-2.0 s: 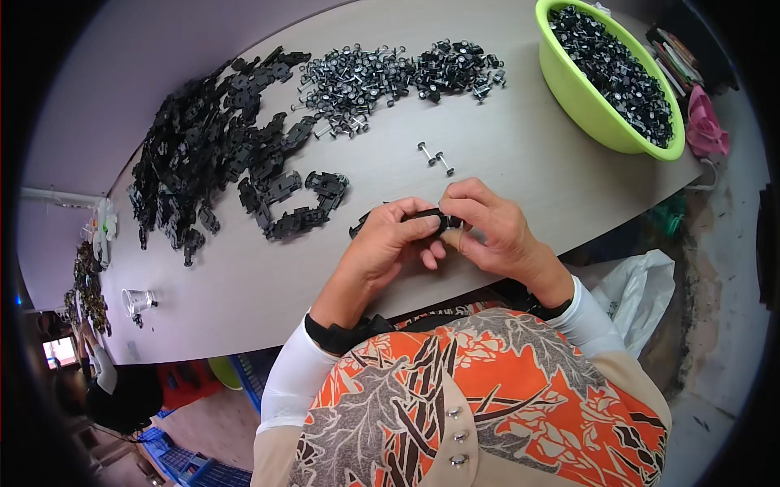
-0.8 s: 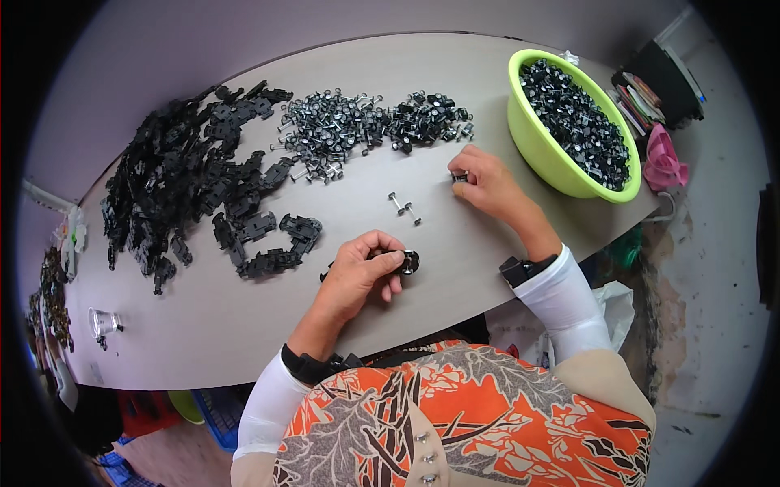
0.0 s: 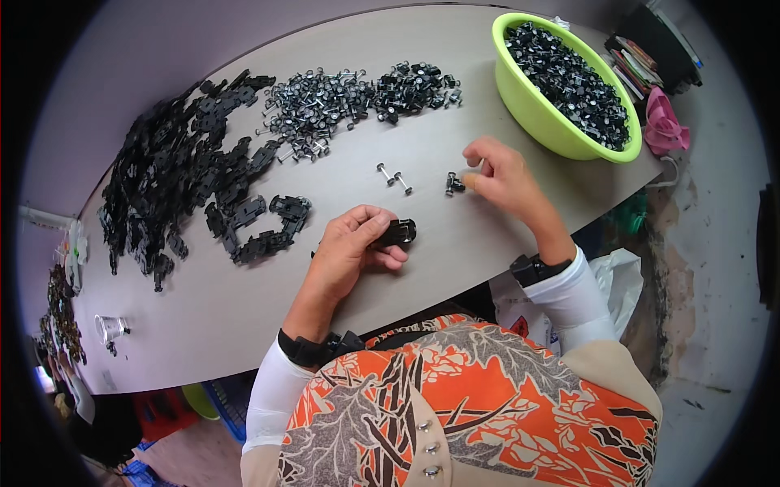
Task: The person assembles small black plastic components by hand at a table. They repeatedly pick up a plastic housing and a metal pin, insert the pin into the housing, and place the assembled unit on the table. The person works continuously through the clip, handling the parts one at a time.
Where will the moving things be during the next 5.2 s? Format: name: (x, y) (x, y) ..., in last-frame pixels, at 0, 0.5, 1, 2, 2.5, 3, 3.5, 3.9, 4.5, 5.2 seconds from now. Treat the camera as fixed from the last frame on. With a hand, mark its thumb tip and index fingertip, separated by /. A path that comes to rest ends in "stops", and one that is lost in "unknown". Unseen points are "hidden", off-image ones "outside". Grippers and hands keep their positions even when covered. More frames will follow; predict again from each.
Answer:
black plastic toy car chassis: (392, 233) (380, 237) (388, 257) hidden hidden hidden hidden hidden hidden hidden
black plastic toy car chassis: (325, 250) (325, 250) (325, 250) (325, 250) (340, 233) (374, 245) (374, 247) (368, 238) (375, 227) (378, 234)
metal axle with wheels: (403, 183) (403, 183) (403, 183) (409, 187) (419, 197) (391, 240) (390, 249) (390, 239) (390, 225) hidden
small wheeled gearbox: (453, 184) (390, 235) (391, 254) hidden hidden hidden hidden hidden hidden hidden
small wheeled gearbox: hidden hidden hidden hidden hidden hidden hidden hidden (472, 116) (443, 183)
left hand: (385, 214)/(395, 221) (369, 220)/(396, 224) (381, 247)/(380, 263) (251, 389)/(243, 396) (345, 243)/(344, 212) (374, 225)/(380, 233) (371, 224)/(378, 238) (363, 219)/(369, 234) (371, 212)/(375, 219) (354, 205)/(385, 220)
right hand: (468, 180)/(463, 163) (406, 238)/(397, 237) (402, 262)/(403, 261) (415, 197)/(403, 180) (426, 207)/(417, 191) (397, 250)/(380, 226) (396, 259)/(396, 250) (384, 257)/(387, 249) (472, 121)/(468, 108) (457, 186)/(451, 183)

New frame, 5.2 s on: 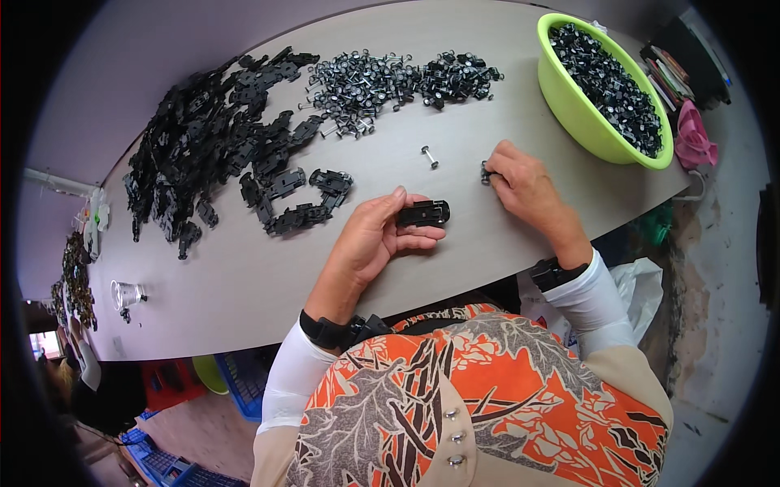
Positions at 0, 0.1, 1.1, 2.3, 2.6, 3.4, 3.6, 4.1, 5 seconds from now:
black plastic toy car chassis: (423, 214) (425, 216) (399, 245) hidden hidden hidden hidden hidden hidden
black plastic toy car chassis: hidden hidden hidden (309, 184) (390, 177) (369, 167) (367, 169) (414, 202) (430, 211)
black plastic toy car chassis: hidden hidden hidden hidden (374, 235) (377, 232) (385, 241) (344, 220) (344, 220)
black plastic toy car chassis: hidden hidden hidden hidden (408, 203) (369, 195) (366, 199) (361, 162) (361, 162)
black plastic toy car chassis: hidden hidden hidden hidden (394, 215) (370, 207) (370, 208) (364, 200) (352, 186)
metal axle with wheels: (429, 157) (429, 157) (429, 157) (448, 169) (443, 183) (443, 184) (444, 185) (444, 186) (447, 214)
left hand: (398, 185)/(427, 203) (400, 189)/(427, 205) (417, 241)/(406, 242) (310, 185)/(314, 179) (392, 167)/(393, 165) (365, 153)/(368, 158) (359, 153)/(365, 158) (419, 175)/(424, 188) (431, 200)/(432, 200)
right hand: (499, 177)/(494, 174) (493, 182)/(488, 179) (423, 255)/(395, 234) (452, 179)/(447, 164) (449, 196)/(444, 172) (410, 224)/(396, 206) (407, 223)/(396, 206) (452, 200)/(452, 172) (451, 227)/(449, 202)

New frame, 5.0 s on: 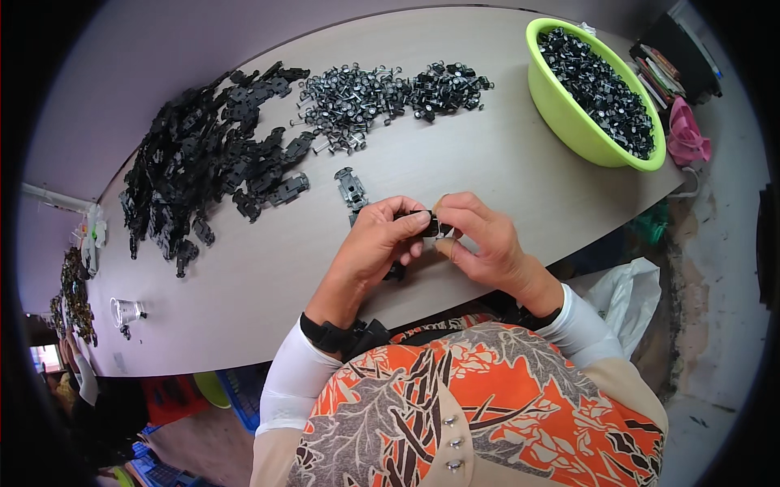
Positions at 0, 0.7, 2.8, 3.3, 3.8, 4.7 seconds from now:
black plastic toy car chassis: (422, 225) (426, 227) (429, 222) (433, 225) (436, 244) (257, 321)
black plastic toy car chassis: hidden hidden (387, 205) (387, 205) (387, 205) (377, 227)
small wheeled gearbox: hidden hidden (499, 156) (445, 225) (438, 242) hidden
left hand: (422, 214)/(424, 214) (423, 210)/(424, 220) (421, 219)/(433, 206) (420, 207)/(432, 221) (431, 232)/(428, 244) (259, 314)/(247, 316)
right hand: (443, 240)/(440, 216) (445, 239)/(446, 211) (507, 157)/(500, 153) (456, 229)/(451, 225) (451, 244)/(446, 241) (400, 230)/(389, 199)

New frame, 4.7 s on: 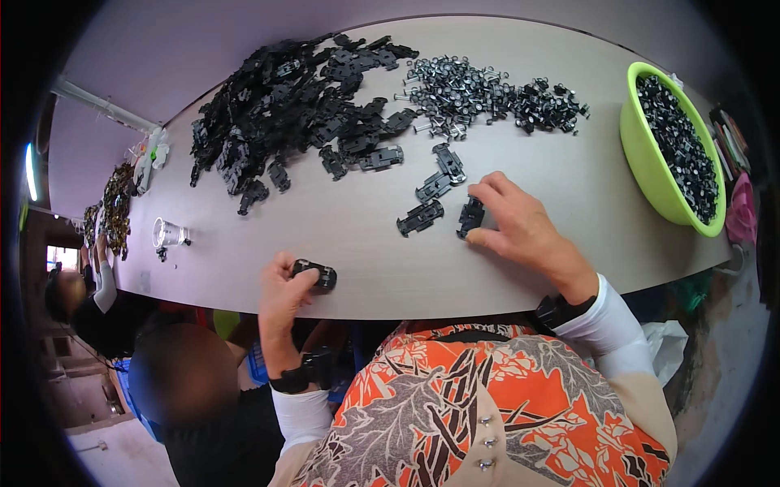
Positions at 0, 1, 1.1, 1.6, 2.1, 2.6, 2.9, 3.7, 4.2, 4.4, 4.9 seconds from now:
black plastic toy car chassis: (313, 276) (285, 250) stops
black plastic toy car chassis: (420, 218) (449, 192) (451, 192) (494, 208) (514, 218) (529, 243) (512, 234) (517, 224) (512, 226) (514, 233) (498, 247)
metal axle with wheels: hidden hidden hidden (525, 185) (522, 217) (535, 249) (513, 239) hidden hidden hidden hidden
metal axle with wheels: hidden (457, 137) (459, 136) (491, 137) stops
metal axle with wheels: hidden (473, 135) (473, 135) (529, 149) stops
small wheeled gearbox: hidden hidden hidden hidden hidden hidden (582, 136) (568, 171) (517, 227) (518, 233) hidden
left hand: (315, 271)/(302, 269) (452, 200)/(449, 180) (453, 201)/(449, 181) (499, 210)/(495, 199) (511, 224)/(509, 217) (527, 227)/(525, 235) (510, 226)/(508, 234) (497, 190)/(514, 213) (504, 207)/(511, 226) (507, 211)/(510, 232) (493, 228)/(489, 245)
right hand: (480, 226)/(477, 194) (475, 140)/(466, 130) (482, 141)/(472, 131) (526, 192)/(523, 175) (541, 233)/(540, 202) (529, 262)/(535, 233) (572, 147)/(574, 133) (579, 180)/(575, 174) (529, 241)/(526, 237) (530, 243)/(529, 244) (513, 249)/(504, 239)

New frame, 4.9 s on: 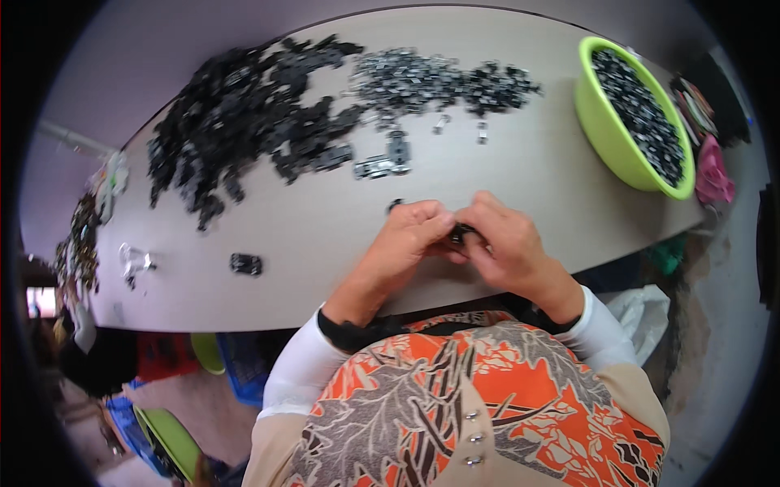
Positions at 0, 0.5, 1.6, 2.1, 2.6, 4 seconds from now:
black plastic toy car chassis: (458, 233) (260, 276) (237, 262) stops
black plastic toy car chassis: (399, 150) (399, 150) (397, 126) (455, 191) (471, 213) (466, 206)
metal axle with wheels: (441, 124) (441, 124) (459, 159) (475, 205) (489, 217) hidden
left hand: (451, 214)/(450, 232) (286, 269)/(275, 272) (405, 143)/(388, 145) (468, 192)/(459, 188) (463, 192)/(465, 205) (451, 182)/(478, 201)
right hand: (475, 234)/(464, 224) (481, 189)/(474, 176) (460, 165)/(455, 156) (477, 215)/(474, 192) (487, 229)/(490, 209) (490, 218)/(489, 214)

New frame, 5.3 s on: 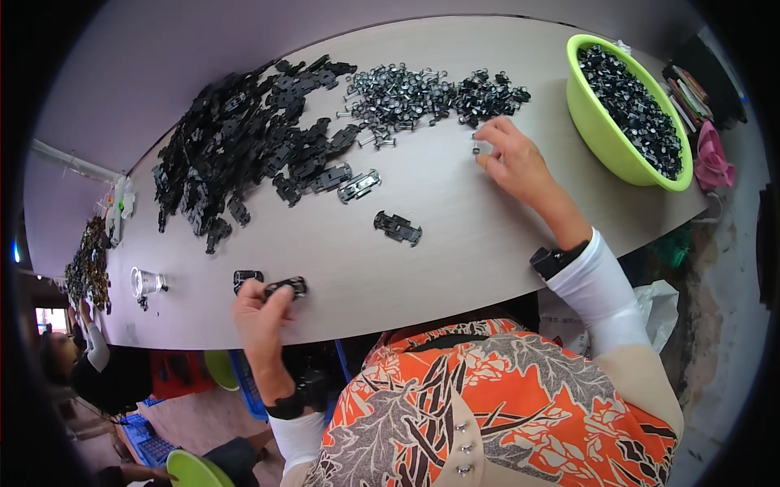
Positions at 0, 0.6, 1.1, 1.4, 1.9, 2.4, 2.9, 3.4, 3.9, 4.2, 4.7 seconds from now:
black plastic toy car chassis: (285, 289) (255, 281) stops
black plastic toy car chassis: (397, 228) (400, 234) (440, 195) (461, 214) (460, 215) (471, 230) (452, 202) (461, 210) (459, 212) (457, 219) (452, 225)
metal axle with wheels: (475, 144) (477, 166) (458, 211) (474, 216) (474, 217) (481, 233) hidden hidden hidden hidden hidden
small wheeled gearbox: hidden hidden hidden hidden hidden hidden (529, 97) (524, 197) (505, 212) (465, 220) (458, 225)
left hand: (285, 290)/(274, 295) (392, 232)/(398, 213) (447, 183)/(447, 181) (461, 205)/(459, 204) (464, 217)/(461, 212) (470, 221)/(466, 226) (447, 200)/(449, 197) (455, 198)/(456, 198) (439, 188)/(459, 199) (446, 202)/(470, 206) (444, 210)/(456, 224)
right hand: (484, 156)/(480, 141) (480, 171)/(480, 164) (465, 219)/(456, 194) (474, 229)/(466, 201) (483, 236)/(477, 204) (484, 245)/(479, 224) (529, 99)/(523, 87) (529, 192)/(526, 193) (518, 216)/(514, 208) (483, 223)/(474, 220) (472, 234)/(472, 232)

